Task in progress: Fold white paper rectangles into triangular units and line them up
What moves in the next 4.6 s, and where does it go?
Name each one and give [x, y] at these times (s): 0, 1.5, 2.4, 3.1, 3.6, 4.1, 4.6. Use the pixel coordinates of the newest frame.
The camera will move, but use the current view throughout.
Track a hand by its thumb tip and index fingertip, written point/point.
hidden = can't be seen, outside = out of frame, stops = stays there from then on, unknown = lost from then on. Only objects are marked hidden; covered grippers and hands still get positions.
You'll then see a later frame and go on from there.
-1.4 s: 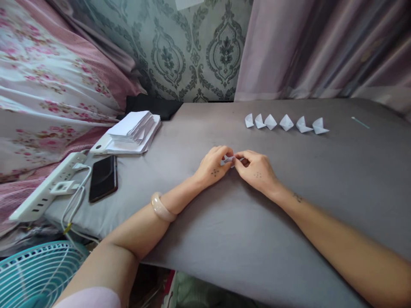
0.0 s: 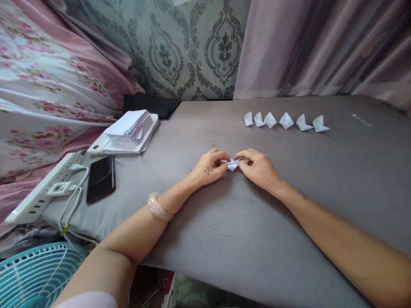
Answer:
folded white paper triangular unit: [232, 163] [233, 157] [232, 160] [226, 158] [228, 156] [233, 156] [230, 161]
left hand: [223, 166]/[231, 164] [232, 161]/[225, 149] [232, 162]/[225, 151] [229, 157]/[222, 164] [234, 158]/[229, 167] [230, 151]/[228, 153] [227, 155]/[232, 151]
right hand: [242, 162]/[233, 161] [233, 161]/[238, 156] [231, 165]/[234, 160] [230, 158]/[228, 170] [227, 163]/[231, 170] [232, 162]/[228, 164] [234, 160]/[229, 167]

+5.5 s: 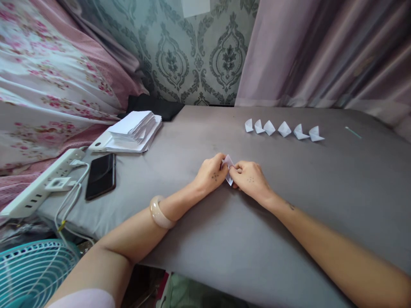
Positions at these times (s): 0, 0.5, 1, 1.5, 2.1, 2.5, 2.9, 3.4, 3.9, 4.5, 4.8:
folded white paper triangular unit: [229, 169] [228, 169] [230, 170] [229, 164] [229, 163] [227, 163] [226, 160] [228, 161] [217, 153] [237, 120] [237, 120]
left hand: [225, 165]/[227, 164] [226, 165]/[227, 169] [228, 165]/[230, 165] [224, 156]/[224, 157] [223, 160]/[223, 161] [221, 158]/[224, 160] [221, 160]/[222, 163] [221, 160]/[218, 163] [215, 151]/[215, 156] [213, 146]/[213, 148] [212, 148]/[214, 149]
right hand: [231, 169]/[232, 177] [231, 167]/[231, 176] [233, 167]/[233, 175] [234, 156]/[231, 166] [233, 169]/[232, 174] [233, 167]/[229, 172] [230, 168]/[224, 167] [230, 175]/[228, 177] [223, 164]/[220, 166] [240, 130]/[237, 132] [240, 131]/[237, 131]

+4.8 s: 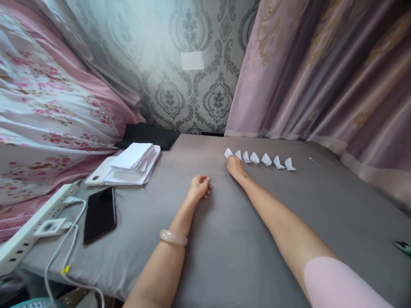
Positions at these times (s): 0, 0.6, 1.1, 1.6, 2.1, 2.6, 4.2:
left hand: [209, 179]/[210, 179] [208, 179]/[211, 181] [134, 159]/[134, 157] [116, 157]/[119, 157] [128, 173]/[131, 159] [127, 171]/[130, 160] [125, 162]/[127, 163]
right hand: [231, 162]/[229, 161] [216, 182]/[216, 175] [210, 193]/[209, 192] stops

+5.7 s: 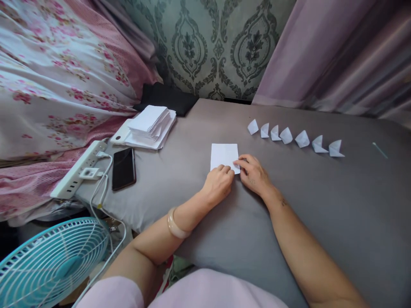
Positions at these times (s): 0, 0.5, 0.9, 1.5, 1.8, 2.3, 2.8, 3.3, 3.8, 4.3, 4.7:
white paper rectangle: [225, 158] [230, 152] [233, 157] [229, 163] [228, 163] [230, 165] [229, 161] [231, 156] [229, 158] [230, 158] [232, 151]
left hand: [229, 178]/[231, 178] [223, 156]/[226, 154] [221, 158]/[216, 151] [218, 167]/[220, 163] [215, 163]/[218, 162] [220, 169]/[222, 169] [209, 170]/[217, 164] [217, 161]/[216, 163] [217, 162]/[213, 163] [230, 167]/[231, 165] [221, 150]/[223, 153]
right hand: [242, 168]/[233, 163] [252, 152]/[254, 143] [242, 157]/[243, 155] [251, 165]/[240, 156] [243, 174]/[232, 164] [243, 170]/[235, 165] [239, 170]/[235, 166] [239, 161]/[240, 165] [238, 162]/[243, 165] [244, 163]/[235, 159] [252, 148]/[247, 148]

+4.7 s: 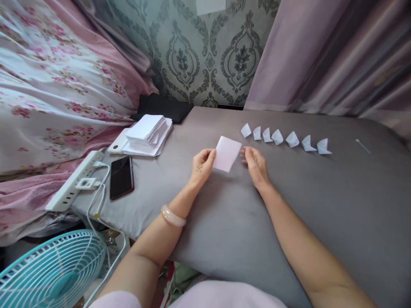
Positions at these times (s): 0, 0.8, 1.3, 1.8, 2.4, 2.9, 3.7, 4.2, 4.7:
white paper rectangle: [227, 154] [224, 163] [226, 166] [225, 160] stops
left hand: [216, 153]/[219, 156] [218, 160]/[215, 155] [213, 170]/[219, 166] [217, 166]/[217, 166] [217, 162]/[215, 167] [216, 163]/[214, 160] [219, 171]/[220, 161] [220, 161]/[217, 160] [217, 161]/[216, 160]
right hand: [246, 149]/[241, 150] [233, 162]/[234, 149] [237, 167]/[228, 165] [231, 164]/[231, 166] [231, 160]/[234, 165] [231, 161]/[235, 163] [223, 171]/[219, 162] [223, 171]/[221, 162] [226, 169]/[223, 157]

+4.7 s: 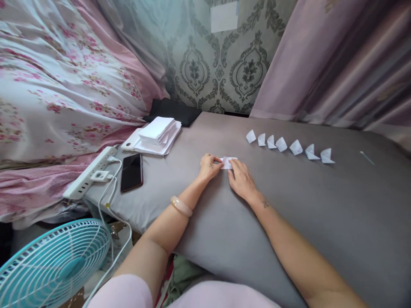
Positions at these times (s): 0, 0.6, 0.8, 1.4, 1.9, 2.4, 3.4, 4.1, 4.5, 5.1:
left hand: [222, 164]/[221, 162] [222, 168]/[228, 157] [219, 170]/[225, 161] [222, 170]/[223, 170] [222, 166]/[222, 168] [222, 166]/[221, 168] [222, 166]/[218, 165] [222, 165]/[214, 157] [220, 161]/[215, 159] [221, 173]/[222, 170]
right hand: [231, 170]/[228, 159] [238, 163]/[233, 165] [236, 166]/[232, 169] [234, 171]/[232, 169] [235, 165]/[235, 169] [234, 165]/[236, 168] [234, 165]/[237, 168] [223, 173]/[223, 166] [224, 172]/[227, 165] [231, 171]/[223, 167]

